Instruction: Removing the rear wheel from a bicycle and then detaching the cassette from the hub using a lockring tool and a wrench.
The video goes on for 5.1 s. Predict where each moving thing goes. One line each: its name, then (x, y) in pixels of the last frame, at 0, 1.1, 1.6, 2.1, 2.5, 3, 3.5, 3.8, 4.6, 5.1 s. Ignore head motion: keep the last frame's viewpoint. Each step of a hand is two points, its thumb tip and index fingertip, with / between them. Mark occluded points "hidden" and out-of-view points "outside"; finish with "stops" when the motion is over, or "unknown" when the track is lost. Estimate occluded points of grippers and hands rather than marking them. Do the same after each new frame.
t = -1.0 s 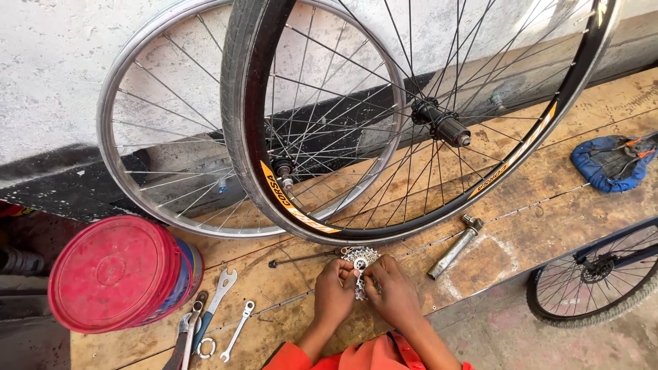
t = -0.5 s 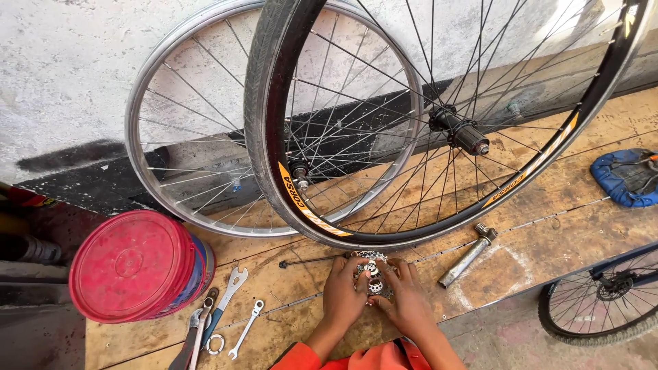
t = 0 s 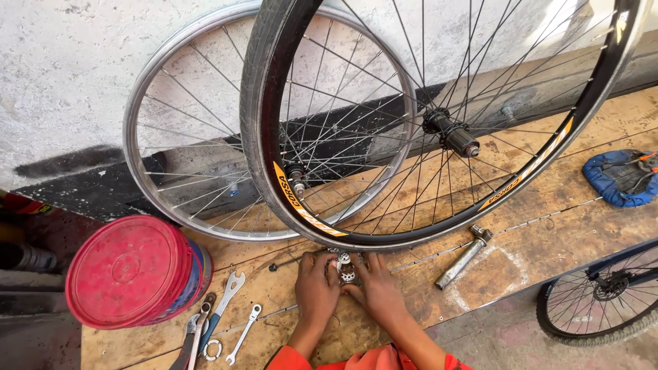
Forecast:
black bicycle wheel with tire and orange decals: (442, 125) (448, 123) (486, 143) (525, 144) (514, 125) (512, 117) (479, 133) (465, 134) (457, 131) (448, 134)
left hand: (331, 265)/(334, 257) (317, 208)/(307, 202) (415, 208)/(367, 222) (607, 298)/(563, 159) (491, 237)/(451, 178) (550, 141)/(513, 89) (376, 161)/(358, 141) (331, 140)/(308, 132) (311, 176)/(293, 167) (320, 214)/(301, 198)
right hand: (344, 287)/(353, 254) (392, 263)/(404, 248) (419, 251)/(438, 231) (447, 273)/(444, 271) (492, 252)/(490, 242) (412, 261)/(420, 253) (411, 255)/(409, 255) (405, 248)/(408, 244) (395, 242)/(400, 253) (396, 243)/(393, 242)

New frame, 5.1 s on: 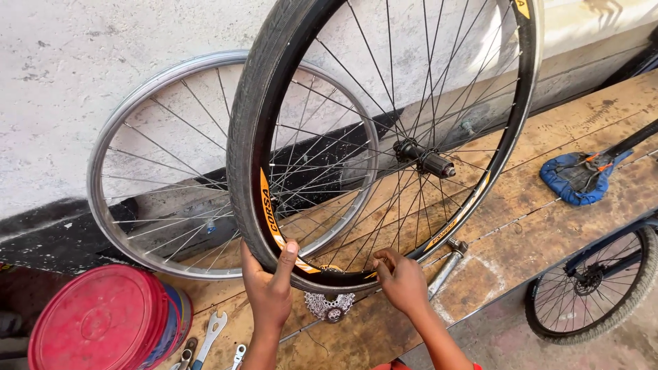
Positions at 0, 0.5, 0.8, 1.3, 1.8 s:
left hand: (294, 244)/(275, 229) (309, 261)/(295, 245) (309, 261)/(300, 252) stops

